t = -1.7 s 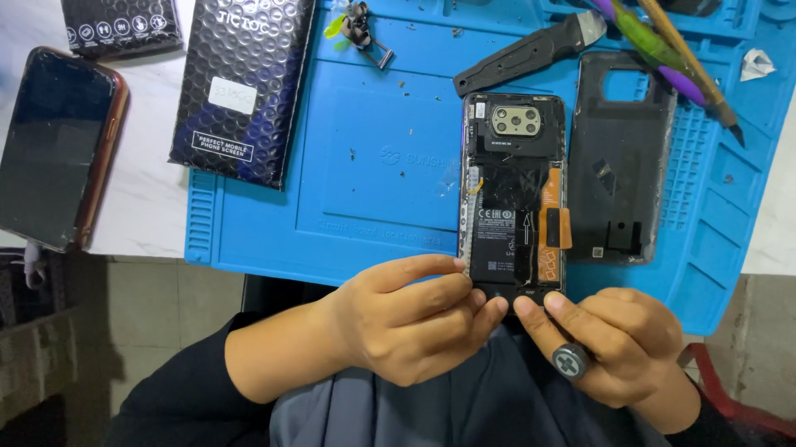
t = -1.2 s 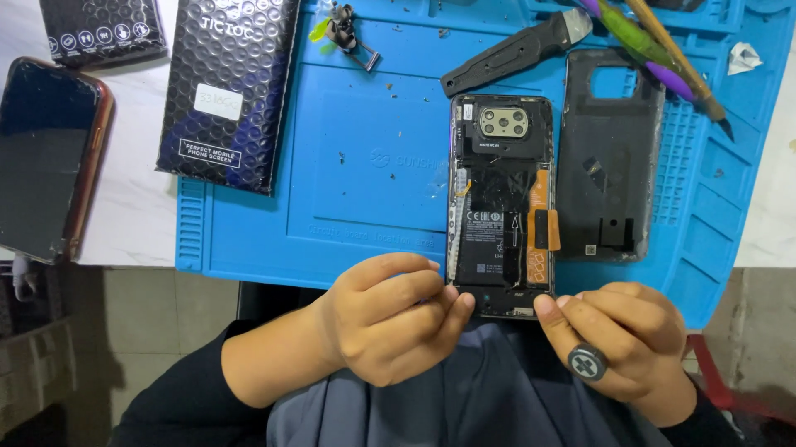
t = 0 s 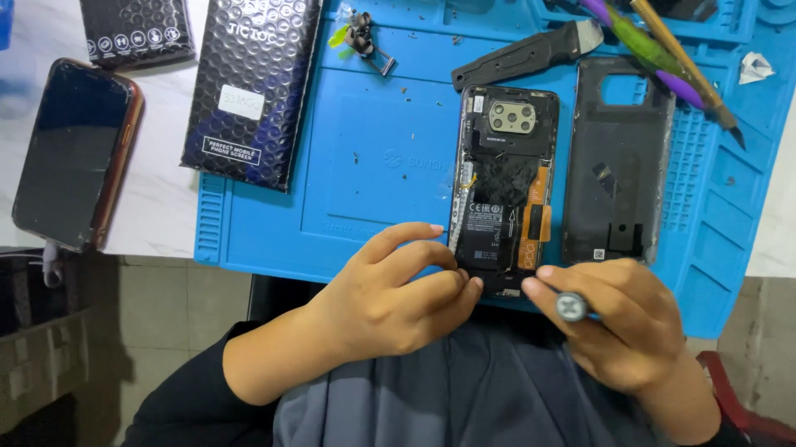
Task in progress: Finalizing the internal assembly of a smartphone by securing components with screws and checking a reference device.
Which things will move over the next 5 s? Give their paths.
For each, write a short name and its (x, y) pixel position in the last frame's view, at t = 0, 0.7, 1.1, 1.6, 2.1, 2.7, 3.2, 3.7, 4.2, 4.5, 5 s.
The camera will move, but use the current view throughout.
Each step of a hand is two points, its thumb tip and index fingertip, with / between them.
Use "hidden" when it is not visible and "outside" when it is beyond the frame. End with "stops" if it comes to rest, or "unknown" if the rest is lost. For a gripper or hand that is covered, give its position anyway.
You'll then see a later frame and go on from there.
gray precision screwdriver: (571, 305) (694, 286) (700, 288) (705, 305) (638, 347) (667, 366) (668, 397) (670, 414) (671, 392) (665, 371) (674, 378)
left hand: (483, 283)/(463, 293) (354, 164)/(341, 166) (320, 151)/(336, 172) (363, 178)/(367, 192) (461, 294)/(483, 302) (495, 317)/(508, 336) (516, 344)/(525, 323) (518, 323)/(535, 295) (522, 316)/(544, 270) (523, 314)/(536, 276) (519, 330)/(543, 252)
right hand: (555, 304)/(530, 287) (642, 290)/(686, 270) (639, 281)/(692, 250) (635, 286)/(665, 265) (584, 334)/(601, 291) (607, 355)/(639, 319) (588, 360)/(642, 355) (598, 362)/(673, 413) (598, 347)/outside (596, 337)/outside (603, 346)/outside

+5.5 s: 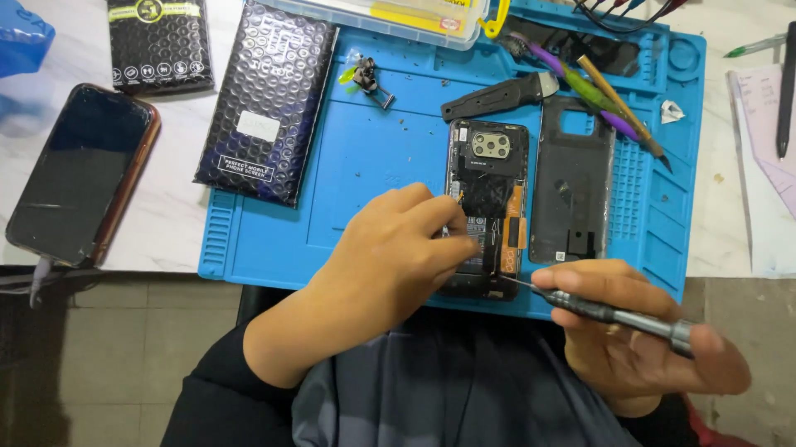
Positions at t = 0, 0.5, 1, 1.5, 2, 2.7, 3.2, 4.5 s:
gray precision screwdriver: (603, 313) (538, 285) (531, 287) (534, 320) (535, 327) (532, 332) (536, 333) (523, 298)
left hand: (451, 237)/(458, 257) (463, 285)/(451, 267) stops
right hand: (562, 328)/(689, 335) (519, 294)/(582, 269) (511, 296)/(564, 270) (509, 321)/(520, 330) (508, 333)/(514, 339) (519, 344)/(515, 346) (500, 342)/(496, 330) (529, 321)/(538, 314)

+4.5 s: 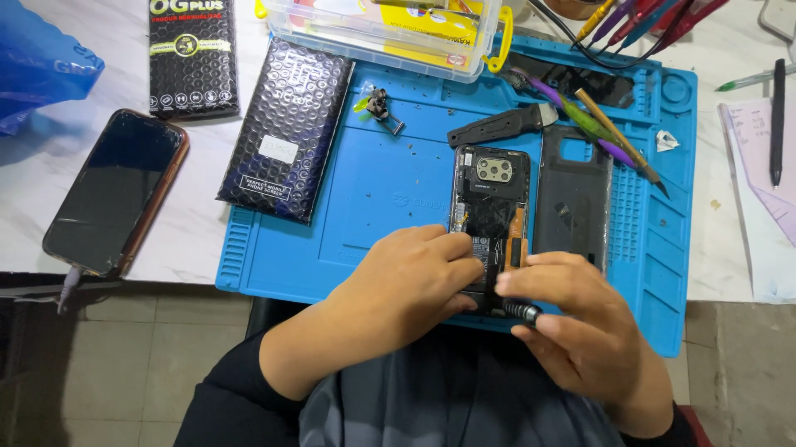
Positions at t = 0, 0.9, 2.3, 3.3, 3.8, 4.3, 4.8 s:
gray precision screwdriver: (522, 312) (528, 324) (627, 300) (658, 365) (656, 380) (642, 390) (638, 395)
left hand: (469, 305)/(459, 284) (430, 244)/(435, 256) (457, 210)/(462, 225) (504, 302)/(507, 305) (517, 305)/(520, 301) (524, 311)/(525, 310) (524, 309)/(525, 311)
right hand: (528, 335)/(535, 327) (516, 330)/(528, 337) (552, 298)/(693, 296) (590, 347)/(640, 345) (575, 367)/(615, 353) (566, 378)/(603, 354) (562, 377)/(601, 360)

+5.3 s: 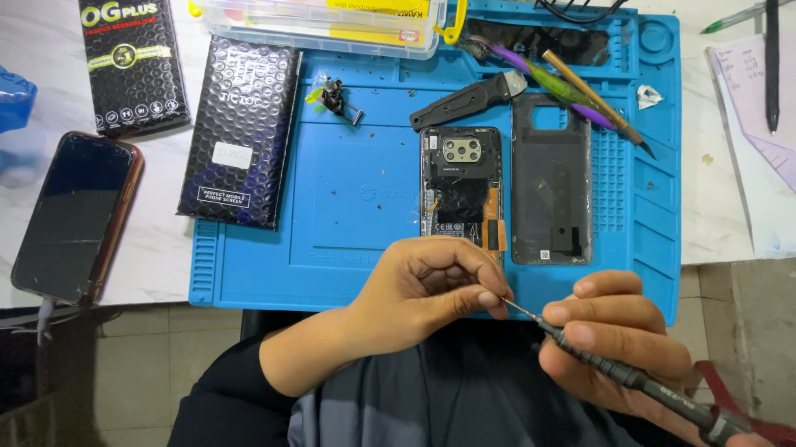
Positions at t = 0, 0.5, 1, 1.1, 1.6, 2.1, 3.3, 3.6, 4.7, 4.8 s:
gray precision screwdriver: (622, 374) (605, 319) (544, 279) (540, 277) (542, 257) (546, 251) (570, 265) (576, 267) (528, 287) (527, 289)
left hand: (495, 298)/(500, 294) (473, 285)/(475, 282) (450, 284)/(447, 300) (457, 290)/(436, 310) (455, 286)/(443, 306) (470, 290)/(459, 297) (498, 289)/(468, 292) (494, 299)/(488, 275) (475, 288)/(454, 306) (474, 289)/(454, 307)
right hand: (545, 355)/(582, 338) (543, 323)/(601, 303) (503, 295)/(572, 240) (500, 295)/(566, 238) (503, 283)/(573, 217) (508, 275)/(579, 206) (523, 288)/(620, 229) (532, 287)/(633, 230) (502, 301)/(551, 263) (502, 302)/(548, 267)

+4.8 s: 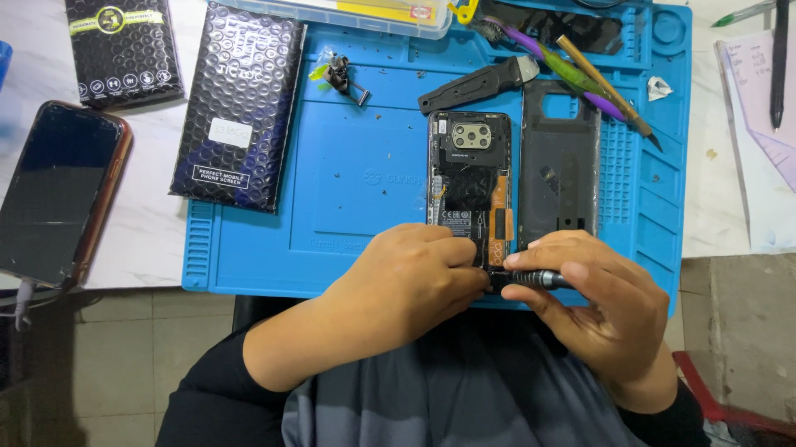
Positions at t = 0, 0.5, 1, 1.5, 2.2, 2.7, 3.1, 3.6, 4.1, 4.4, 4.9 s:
left hand: (477, 279)/(457, 297) (482, 279)/(466, 292) (486, 280)/(469, 291) (483, 287)/(480, 282) (485, 271)/(470, 283) (485, 269)/(464, 284) (485, 272)/(463, 283) (480, 270)/(459, 284) (484, 271)/(463, 284) (485, 270)/(468, 285) (491, 289)/(468, 279)
right hand: (508, 292)/(564, 257) (507, 296)/(565, 261) (509, 292)/(565, 262) (521, 299)/(555, 257) (532, 288)/(613, 228) (527, 289)/(609, 229) (529, 286)/(609, 226) (523, 283)/(590, 222) (525, 279)/(593, 216) (524, 275)/(593, 215) (528, 285)/(603, 226)

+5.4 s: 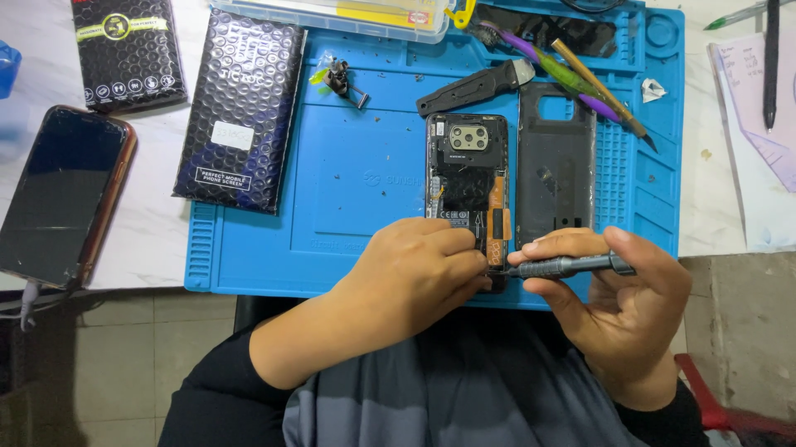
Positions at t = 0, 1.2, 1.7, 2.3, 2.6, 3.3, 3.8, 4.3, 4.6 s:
gray precision screwdriver: hidden hidden (670, 221) (657, 202) (644, 229) stops
black phone back cover: (556, 168) (556, 168) (556, 168) (556, 168) (553, 175) (667, 138) (558, 207) (529, 284) (543, 312)
left hand: (488, 275)/(458, 280) (486, 277)/(459, 279) (450, 254)/(446, 259) (366, 177)/(360, 182) (420, 212)/(403, 224) (429, 231)/(415, 235) (469, 273)/(471, 251) (488, 305)/(490, 292) (497, 340)/(511, 318)
right hand: (529, 286)/(607, 229) (525, 285)/(607, 230) (601, 205)/(669, 168) (584, 203)/(617, 161) (523, 261)/(557, 190) outside (721, 224)/(718, 205) (571, 268)/(600, 232) (625, 297)/(595, 303)

